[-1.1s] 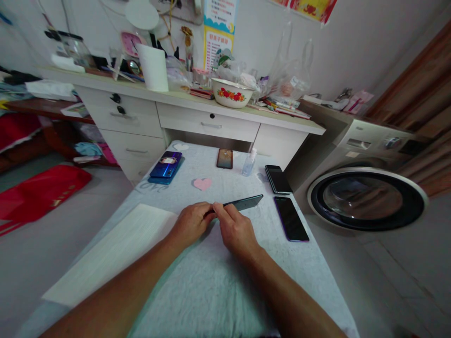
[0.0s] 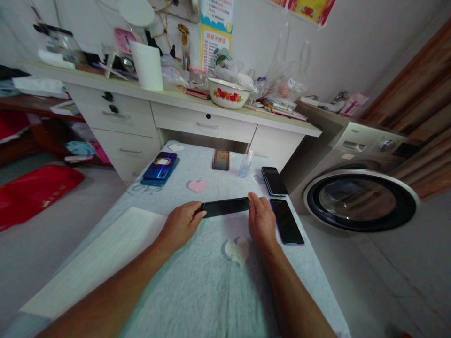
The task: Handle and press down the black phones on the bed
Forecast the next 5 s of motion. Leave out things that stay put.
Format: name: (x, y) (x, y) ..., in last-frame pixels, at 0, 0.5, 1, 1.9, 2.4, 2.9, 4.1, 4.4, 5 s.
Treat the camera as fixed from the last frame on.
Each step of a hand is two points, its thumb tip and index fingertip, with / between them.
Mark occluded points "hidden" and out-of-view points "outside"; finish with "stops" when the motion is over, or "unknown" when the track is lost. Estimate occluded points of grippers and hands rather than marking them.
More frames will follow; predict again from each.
left hand: (204, 212)/(201, 219) (205, 212)/(202, 217) (205, 212)/(203, 218) (207, 216)/(211, 217) (208, 218)/(211, 219) (206, 214)/(205, 219) (209, 217)/(210, 220) (209, 218)/(211, 221) (206, 212)/(202, 219)
right hand: (252, 203)/(248, 194) (241, 205)/(235, 196) (247, 202)/(243, 197) (219, 217)/(213, 205) (217, 220)/(208, 208) (235, 210)/(229, 199) (221, 218)/(213, 207) (215, 222)/(207, 209) (241, 207)/(235, 197)

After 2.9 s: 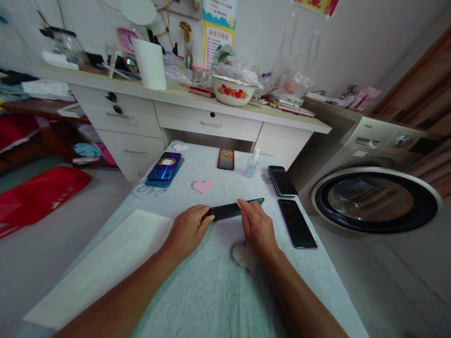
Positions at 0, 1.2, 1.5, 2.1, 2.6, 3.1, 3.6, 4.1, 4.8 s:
left hand: (213, 216)/(211, 222) (216, 219)/(218, 222) (217, 220)/(218, 223) (213, 214)/(209, 222) (211, 213)/(206, 221) (208, 212)/(214, 197) (209, 209)/(211, 204) (213, 215)/(215, 212) (213, 214)/(213, 213)
right hand: (244, 212)/(237, 200) (229, 220)/(220, 209) (223, 225)/(214, 211) (250, 209)/(243, 198) (259, 204)/(254, 196) (259, 205)/(253, 196) (247, 209)/(241, 198) (230, 218)/(223, 205) (243, 213)/(236, 201)

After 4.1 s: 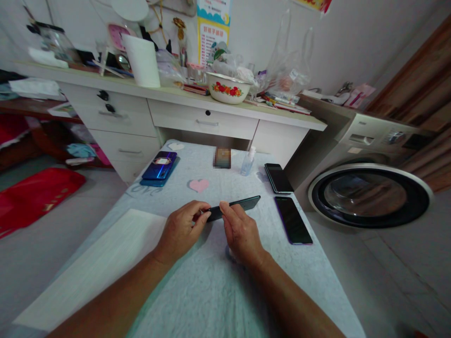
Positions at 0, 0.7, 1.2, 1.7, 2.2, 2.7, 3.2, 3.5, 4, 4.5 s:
small orange wiping pad: hidden hidden hidden hidden (255, 208) (257, 210) (255, 215) (256, 220) (258, 216) (255, 218)
right hand: (225, 216)/(218, 203) (239, 210)/(231, 199) (256, 201)/(251, 192) unknown

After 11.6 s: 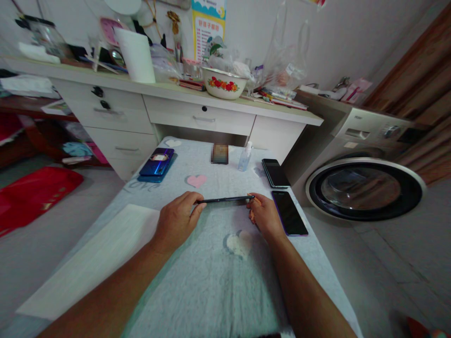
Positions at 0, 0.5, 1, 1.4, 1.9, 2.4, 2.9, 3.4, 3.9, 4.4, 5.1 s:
black phone with white sticker: (225, 199) (228, 204) (228, 208) (227, 211) stops
small orange wiping pad: (252, 215) hidden hidden hidden (247, 199) (245, 203) (224, 210) hidden hidden hidden hidden
left hand: (204, 204)/(203, 204) (206, 211)/(205, 209) (209, 222)/(208, 219) (209, 226)/(208, 223) (213, 226)/(214, 205) (212, 226)/(212, 201) stops
right hand: (249, 198)/(245, 195) (254, 201)/(247, 199) (256, 199)/(251, 195) (256, 199)/(250, 195) (252, 201)/(249, 198) (248, 203)/(244, 203) (227, 214)/(224, 213) (230, 211)/(226, 208) (247, 200)/(245, 202) (229, 206)/(225, 206) (238, 202)/(234, 203)

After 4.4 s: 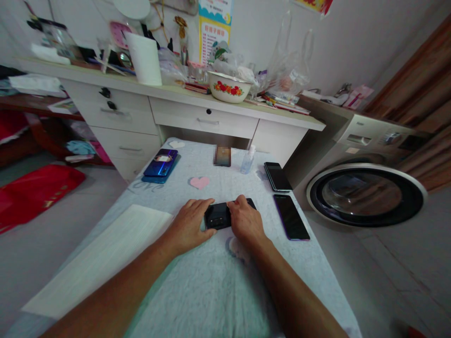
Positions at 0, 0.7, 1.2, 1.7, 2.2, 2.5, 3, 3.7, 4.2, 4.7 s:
small orange wiping pad: hidden hidden hidden (230, 210) (228, 222) (226, 220) (225, 218) (245, 212) hidden hidden
right hand: (232, 209)/(228, 208) (240, 205)/(237, 205) (246, 203)/(243, 205) (234, 215)/(228, 211) (236, 227)/(225, 227) (229, 222)/(222, 222) (233, 224)/(221, 219) (250, 214)/(241, 212) (243, 221)/(232, 215) (244, 213)/(233, 209)

